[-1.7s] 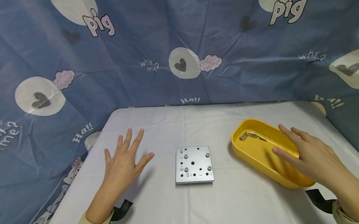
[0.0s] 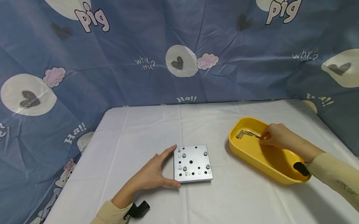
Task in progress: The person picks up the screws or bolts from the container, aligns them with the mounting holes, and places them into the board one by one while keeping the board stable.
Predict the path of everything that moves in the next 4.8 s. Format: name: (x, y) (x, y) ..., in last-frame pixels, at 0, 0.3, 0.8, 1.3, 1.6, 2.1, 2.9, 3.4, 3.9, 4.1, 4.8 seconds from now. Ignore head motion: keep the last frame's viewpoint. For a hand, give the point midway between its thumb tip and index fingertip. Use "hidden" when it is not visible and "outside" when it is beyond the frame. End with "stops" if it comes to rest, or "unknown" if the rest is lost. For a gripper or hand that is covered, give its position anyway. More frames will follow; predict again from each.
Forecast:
small dark metal screw: (259, 137) (259, 137) (258, 138) (257, 138) (258, 138) (257, 138) (258, 139) (259, 140) (256, 134) (251, 130) (217, 133)
right hand: (258, 141) (258, 141) (257, 140) (256, 141) (256, 141) (256, 141) (256, 142) (257, 143) (255, 136) (249, 132) (214, 133)

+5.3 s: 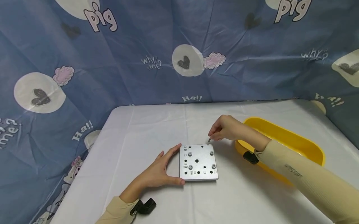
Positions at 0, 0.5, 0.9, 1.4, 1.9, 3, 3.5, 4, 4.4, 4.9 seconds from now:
small dark metal screw: (209, 140) (204, 143) (203, 144) stops
right hand: (208, 139) (202, 142) (200, 142) (198, 143) (197, 143) (198, 146) (199, 146) (200, 144) (208, 137) (223, 126)

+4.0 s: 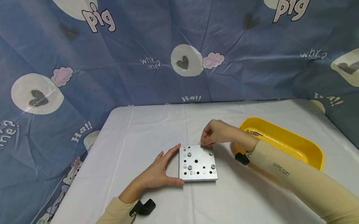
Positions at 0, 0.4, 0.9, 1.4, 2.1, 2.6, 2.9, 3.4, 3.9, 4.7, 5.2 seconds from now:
slim silver screw: hidden hidden (258, 133) (258, 133) (258, 133) (258, 133) (258, 133) (258, 133) (258, 134) (262, 138) (263, 139)
right hand: (200, 144) (207, 137) (222, 126) (239, 124) (250, 130) (254, 132) (253, 133) (252, 134) (254, 136) (259, 141) (262, 144)

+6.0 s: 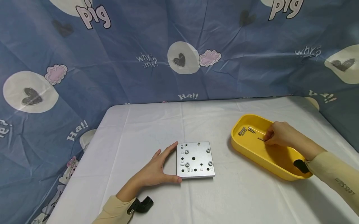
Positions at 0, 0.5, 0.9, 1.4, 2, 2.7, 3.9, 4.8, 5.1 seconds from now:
slim silver screw: (261, 139) (261, 140) (260, 140) (259, 141) (259, 141) (259, 141) (243, 129) (223, 128) (216, 129)
right hand: (262, 143) (263, 143) (261, 143) (260, 144) (260, 144) (260, 142) (242, 129) (221, 126) (215, 127)

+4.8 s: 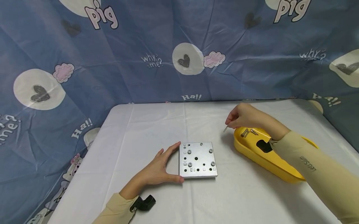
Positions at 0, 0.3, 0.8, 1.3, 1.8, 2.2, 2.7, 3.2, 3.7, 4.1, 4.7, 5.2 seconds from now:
slim silver screw: (225, 128) (219, 130) (209, 132) (202, 135) (194, 139) (189, 142) (189, 142) (189, 143) stops
right hand: (224, 127) (218, 128) (208, 130) (200, 133) (192, 137) (187, 138) (186, 139) (185, 140) (186, 141) (186, 141) (186, 140) (194, 135)

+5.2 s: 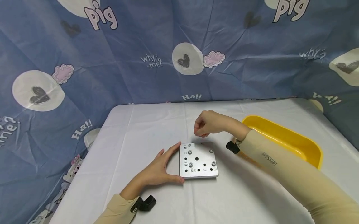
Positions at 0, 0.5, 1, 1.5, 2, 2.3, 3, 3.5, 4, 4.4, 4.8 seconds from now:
right hand: (194, 135) (215, 126) (230, 123) (240, 125) (249, 128) (251, 130) (250, 131) (251, 133) (253, 135) (254, 136) (256, 138)

